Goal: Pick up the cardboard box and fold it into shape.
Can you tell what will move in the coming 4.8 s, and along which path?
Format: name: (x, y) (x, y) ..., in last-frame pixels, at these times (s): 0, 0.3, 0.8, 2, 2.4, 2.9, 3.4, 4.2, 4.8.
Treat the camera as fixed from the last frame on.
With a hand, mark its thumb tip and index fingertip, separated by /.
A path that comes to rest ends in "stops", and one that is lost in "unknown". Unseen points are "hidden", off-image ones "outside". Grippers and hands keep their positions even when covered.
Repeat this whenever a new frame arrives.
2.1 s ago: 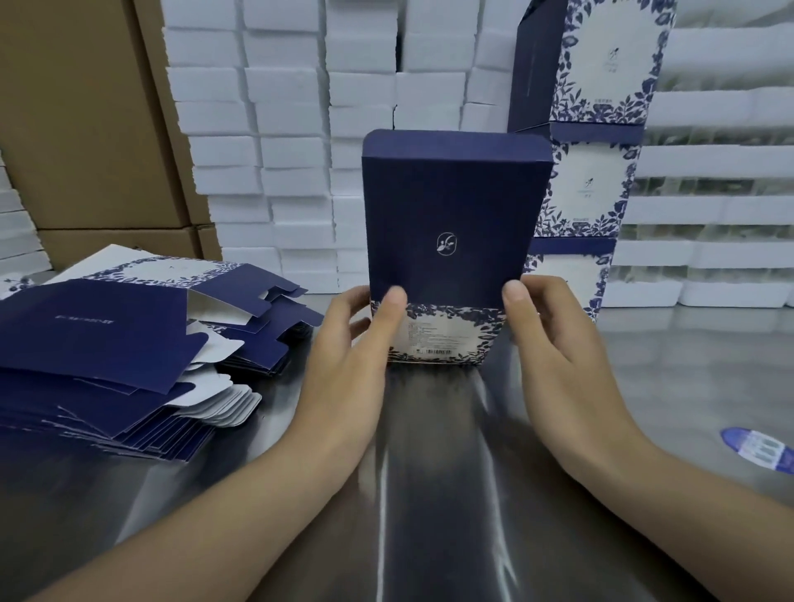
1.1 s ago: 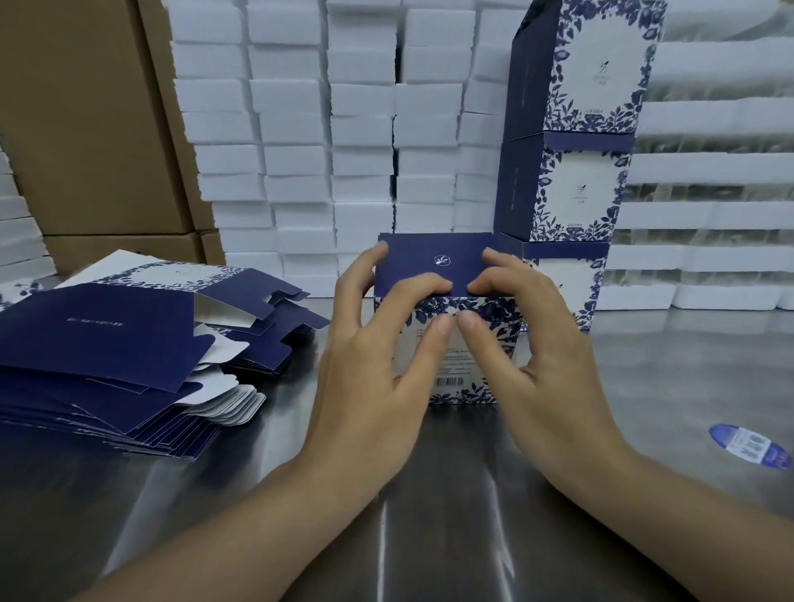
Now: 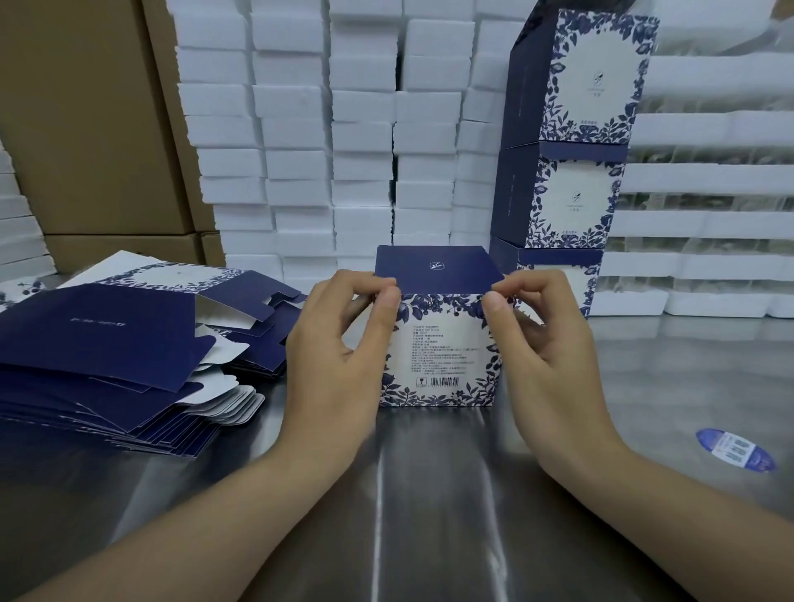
navy and white floral cardboard box: (438, 331) (441, 312) (431, 324) (427, 326) (426, 328) (402, 324) (412, 343) (408, 306) (418, 313)
left hand: (390, 288)/(399, 295) (399, 337)/(401, 264) (435, 330)/(424, 311) (407, 312)/(375, 263) (402, 308)/(383, 275) (343, 289)/(348, 256) (382, 310)/(422, 270) (390, 295)/(407, 256) (409, 336)/(416, 269)
right hand: (491, 296)/(495, 299) (476, 338)/(487, 267) (454, 331)/(453, 316) (464, 320)/(483, 286) (468, 323)/(491, 282) (462, 345)/(470, 288) (422, 413)/(422, 286) (422, 362)/(493, 245) (443, 389)/(479, 409)

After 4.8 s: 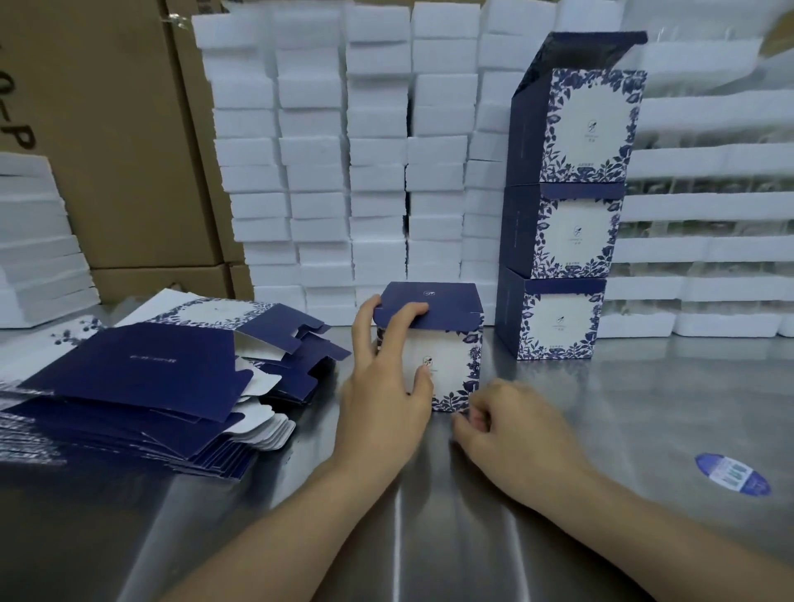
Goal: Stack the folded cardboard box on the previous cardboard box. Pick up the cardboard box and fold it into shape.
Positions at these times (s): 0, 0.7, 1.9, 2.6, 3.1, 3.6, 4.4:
navy and white floral cardboard box: (431, 350) (507, 301) (517, 273) stops
navy and white floral cardboard box: (176, 348) (176, 348) (193, 319) (342, 305) (408, 331) (469, 354) (499, 320)
left hand: (424, 367)/(429, 308) (472, 333)/(476, 275) (212, 293)/(205, 286) (331, 372)/(281, 264) unknown
right hand: (456, 416)/(490, 435) (454, 415)/(484, 429) (454, 414)/(488, 433) (463, 390)/(461, 362) unknown

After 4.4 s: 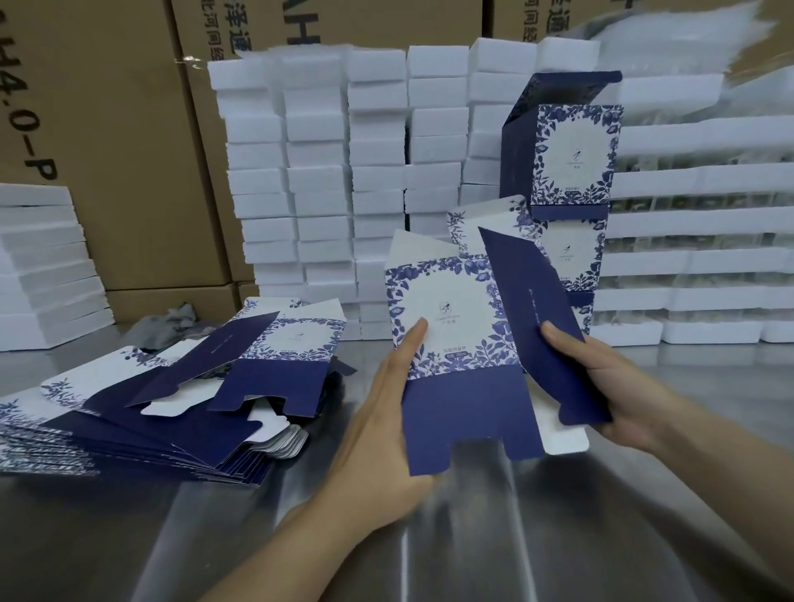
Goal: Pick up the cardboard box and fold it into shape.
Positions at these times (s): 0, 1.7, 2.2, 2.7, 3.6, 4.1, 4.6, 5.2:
navy and white floral cardboard box: (490, 335) (478, 396) (454, 392) (464, 420) (451, 411) (470, 418) (463, 396) (461, 394)
left hand: (438, 450)/(421, 328) (408, 399)/(422, 393) (354, 348)/(405, 352) (395, 385)/(405, 390) (383, 331)/(407, 346) (435, 395)/(414, 340) (368, 364)/(384, 356) (395, 445)/(427, 423)
right hand: (537, 325)/(516, 332) (549, 360)/(512, 384) unknown

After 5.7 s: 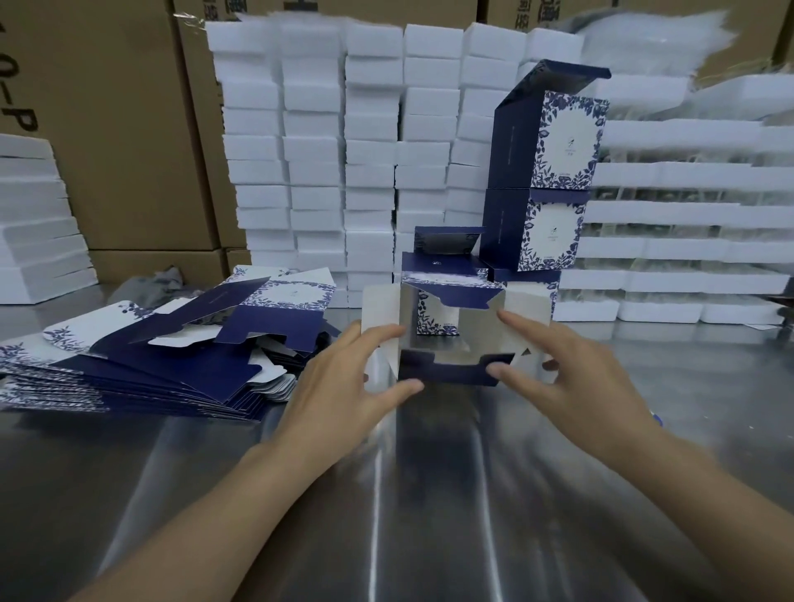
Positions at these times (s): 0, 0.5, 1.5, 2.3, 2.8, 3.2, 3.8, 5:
navy and white floral cardboard box: (454, 323) (474, 318) (433, 287) (414, 295) (436, 314) (459, 314) (441, 307) (464, 298)
left hand: (422, 383)/(406, 323) (423, 346)/(419, 301) (420, 336)/(482, 385) (378, 343)/(421, 351) (375, 352)/(411, 363) (384, 357)/(415, 360) (388, 369)/(416, 334) (460, 351)/(473, 409)
right hand: (492, 368)/(497, 304) (501, 315)/(488, 335) (455, 348)/(491, 399) (465, 344)/(477, 388) (491, 317)/(532, 362) (517, 316)/(497, 323) (494, 338)/(479, 326) (456, 366)/(477, 408)

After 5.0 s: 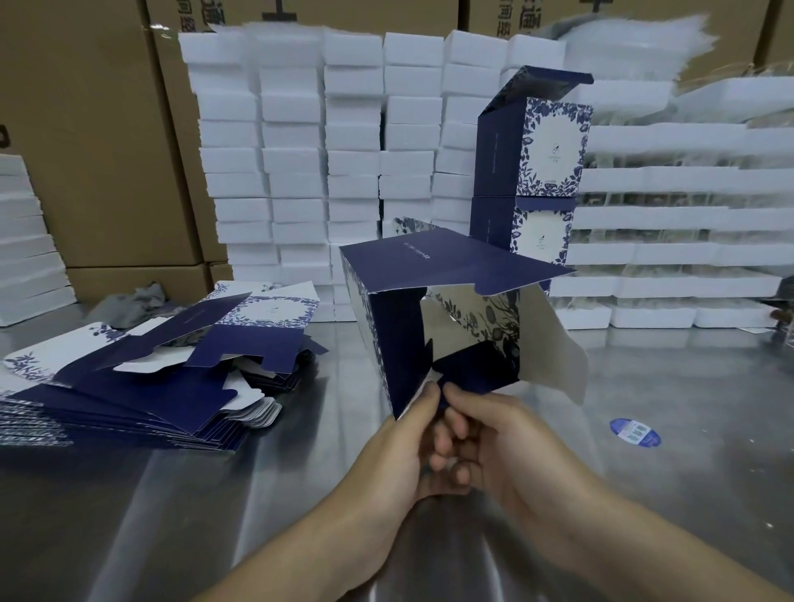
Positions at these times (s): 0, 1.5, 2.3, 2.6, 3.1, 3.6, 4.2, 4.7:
navy and white floral cardboard box: (447, 317) (450, 374) (388, 361) (377, 320) (412, 303) (401, 305) (421, 323) (413, 320)
left hand: (443, 373)/(458, 438) (410, 369)/(402, 330) (353, 355)/(332, 318) (349, 360)/(332, 355) (384, 357)/(400, 404) (388, 360)/(386, 418) (438, 379)/(447, 436) (391, 370)/(414, 421)
right hand: (440, 389)/(463, 435) (509, 356)/(517, 392) (441, 399)/(454, 349) (424, 399)/(466, 325) (447, 379)/(443, 415) (450, 377)/(458, 409) (429, 393)/(441, 431) (456, 376)/(455, 421)

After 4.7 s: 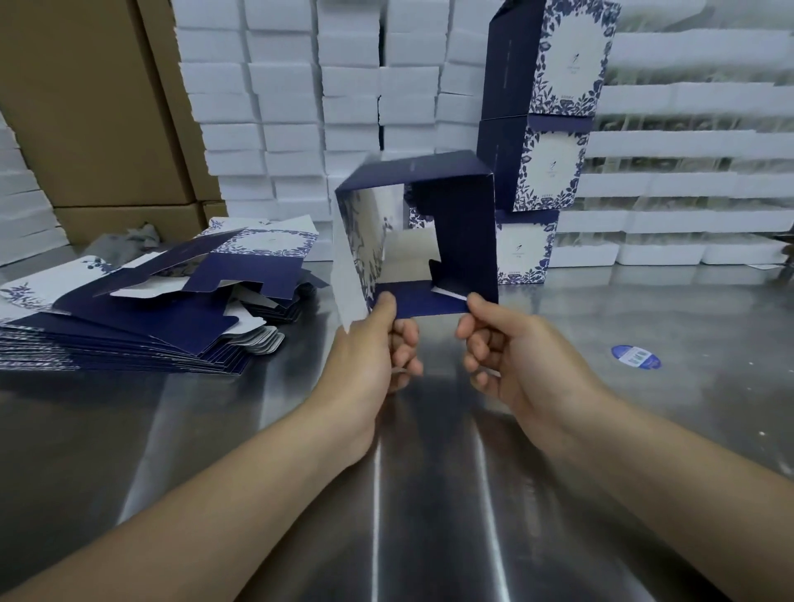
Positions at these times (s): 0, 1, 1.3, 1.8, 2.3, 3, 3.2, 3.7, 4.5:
navy and white floral cardboard box: (417, 238) (433, 319) (426, 328) (404, 306) (423, 273) (446, 303) (441, 309) (431, 307) (434, 287)
left hand: (394, 293)/(418, 340) (416, 317)/(396, 233) (409, 298)/(386, 266) (371, 310)/(356, 236) (352, 298)/(358, 233) (420, 308)/(384, 235) (418, 305)/(390, 244) (392, 326)/(399, 240) (411, 306)/(377, 221)
right hand: (461, 297)/(460, 337) (476, 303)/(532, 340) (462, 304)/(528, 345) (464, 320)/(468, 316) (450, 324)/(461, 245) (460, 313)/(499, 235) (454, 318)/(494, 235) (436, 319)/(478, 233) (456, 316)/(495, 236)

